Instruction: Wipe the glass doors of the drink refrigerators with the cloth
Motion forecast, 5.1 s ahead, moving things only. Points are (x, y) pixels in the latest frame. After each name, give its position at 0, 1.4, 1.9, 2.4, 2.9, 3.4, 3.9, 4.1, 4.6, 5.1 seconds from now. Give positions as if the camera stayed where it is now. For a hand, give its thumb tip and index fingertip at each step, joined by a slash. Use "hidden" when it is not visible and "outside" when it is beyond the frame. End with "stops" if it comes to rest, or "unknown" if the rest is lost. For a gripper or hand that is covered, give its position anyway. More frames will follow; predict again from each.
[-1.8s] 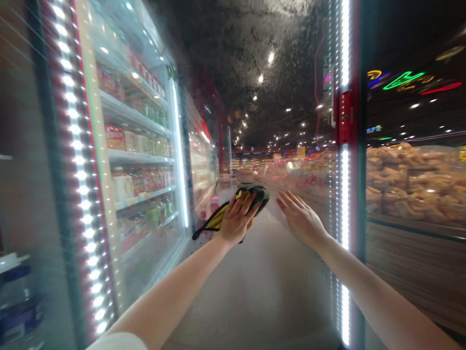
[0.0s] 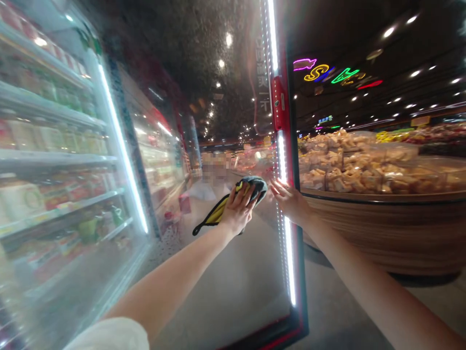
black and yellow cleaning cloth: (239, 202) (262, 185) (259, 213) (244, 223) (214, 234) (191, 247) (155, 265) (151, 248) (129, 254) (102, 272)
left hand: (250, 209)/(261, 192) (272, 190)/(277, 174) (270, 217)/(279, 204) (255, 228)/(264, 213) (225, 238)/(234, 221) (204, 251)/(210, 233) (171, 267)/(174, 246) (165, 249)/(170, 228) (147, 255)/(148, 234) (123, 267)/(119, 246)
right hand: (279, 198)/(268, 189) (295, 190)/(282, 182) (295, 201)/(279, 188) (274, 208)/(261, 193) (256, 222)/(239, 205) (235, 229)/(219, 215) (219, 239)/(201, 225) (205, 241)/(184, 227) (187, 252)/(162, 240) (159, 268)/(124, 260)

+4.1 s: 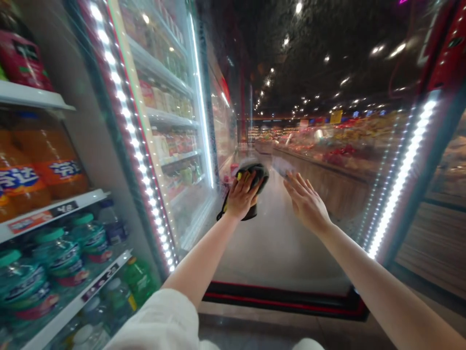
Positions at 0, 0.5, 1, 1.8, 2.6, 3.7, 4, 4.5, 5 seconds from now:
black and yellow cleaning cloth: (245, 191) (231, 191) (214, 197) (174, 178) (166, 201) (197, 207) (210, 223) (228, 222) (252, 211)
left hand: (255, 195)/(261, 179) (241, 195)/(244, 179) (224, 199)/(223, 183) (185, 179)/(177, 164) (178, 205)/(170, 193) (210, 211)/(206, 198) (220, 227)/(226, 217) (234, 226)/(243, 219) (260, 217)/(269, 207)
right hand: (295, 197)/(281, 180) (280, 201)/(264, 185) (257, 206)/(241, 192) (241, 198)/(224, 184) (247, 210)/(230, 197) (267, 220)/(250, 207) (270, 224)/(254, 210) (280, 225)/(265, 212) (297, 226)/(282, 212)

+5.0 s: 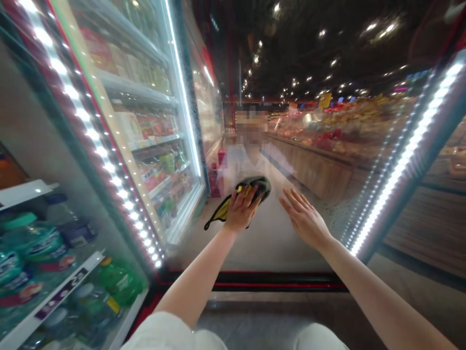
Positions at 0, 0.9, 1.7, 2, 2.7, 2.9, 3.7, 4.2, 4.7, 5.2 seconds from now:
black and yellow cleaning cloth: (244, 199) (259, 188) (306, 194) (306, 196) (342, 191) (336, 210) (327, 220) (317, 221) (302, 228) (277, 226)
left hand: (253, 206)/(263, 194) (269, 194)/(275, 177) (317, 202)/(328, 187) (317, 201)/(326, 187) (357, 198)/(368, 186) (347, 215)/(362, 207) (339, 223)/(350, 222) (326, 227)/(336, 224) (310, 232)/(319, 230) (284, 230)/(296, 227)
right hand: (294, 213)/(278, 199) (321, 214)/(305, 199) (353, 213)/(341, 194) (367, 216)/(352, 201) (381, 216)/(364, 203) (383, 220)/(366, 209) (396, 230)/(376, 212) (382, 227)/(364, 211) (357, 231)/(343, 215) (329, 236)/(317, 219)

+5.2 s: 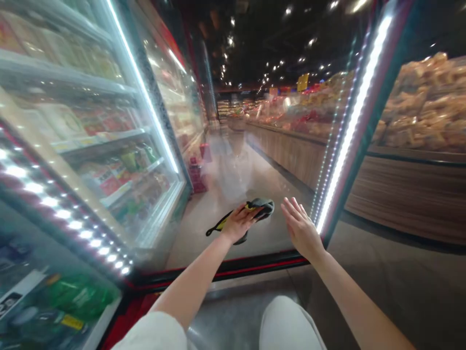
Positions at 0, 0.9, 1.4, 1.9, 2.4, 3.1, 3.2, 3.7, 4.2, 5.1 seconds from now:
black and yellow cleaning cloth: (244, 217) (191, 231) (170, 237) (147, 250) (131, 259) (139, 262) (146, 261) (152, 256) (177, 235) (213, 210)
left hand: (251, 221)/(263, 216) (201, 234)/(207, 222) (181, 237)/(177, 223) (160, 244)/(144, 236) (140, 248)/(115, 246) (143, 250)/(135, 251) (142, 254)/(141, 251) (139, 256)/(148, 242) (172, 256)/(174, 238) (206, 239)/(205, 219)
right hand: (291, 221)/(278, 205) (250, 233)/(234, 219) (230, 236)/(209, 224) (221, 244)/(198, 235) (214, 253)/(188, 247) (205, 260)/(177, 256) (194, 263)/(168, 259) (165, 251)/(156, 250) (181, 245)/(175, 231) (218, 219)/(208, 203)

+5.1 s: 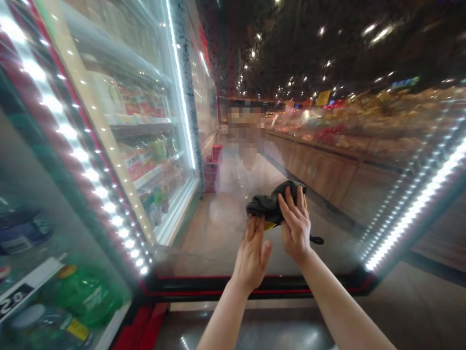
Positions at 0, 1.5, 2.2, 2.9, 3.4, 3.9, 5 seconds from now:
black and yellow cleaning cloth: (278, 205) (342, 226) (323, 240) (384, 216) (371, 229) (360, 242) (330, 237)
left hand: (265, 240)/(264, 215) (285, 256)/(294, 239) (295, 258)/(310, 245) (325, 263)/(345, 252) (320, 263)/(339, 250) (313, 261)/(333, 249) (277, 254)/(288, 240)
right hand: (284, 217)/(280, 194) (330, 235)/(331, 218) (311, 244)/(312, 231) (375, 220)/(372, 202) (365, 231)/(368, 214) (348, 241)/(359, 226) (312, 239)/(318, 222)

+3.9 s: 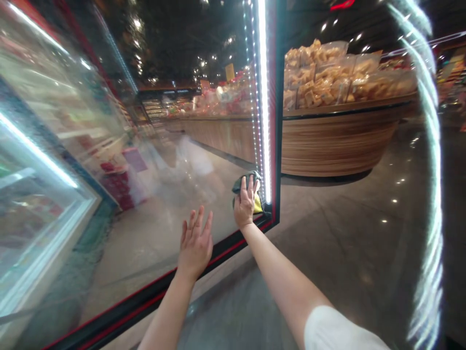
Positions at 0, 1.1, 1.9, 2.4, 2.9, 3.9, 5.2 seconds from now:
black and yellow cleaning cloth: (248, 193) (211, 201) (190, 230) (173, 244) (142, 269) (59, 309) outside
left hand: (206, 234)/(212, 213) (165, 251)/(157, 230) (119, 277)/(101, 256) (79, 305)/(38, 296) (75, 315)/(21, 306) outside outside
right hand: (240, 196)/(242, 179) (199, 212)/(193, 193) (181, 243)/(155, 248) (167, 258)/(138, 265) (136, 279)/(100, 281) (55, 328)/outside outside

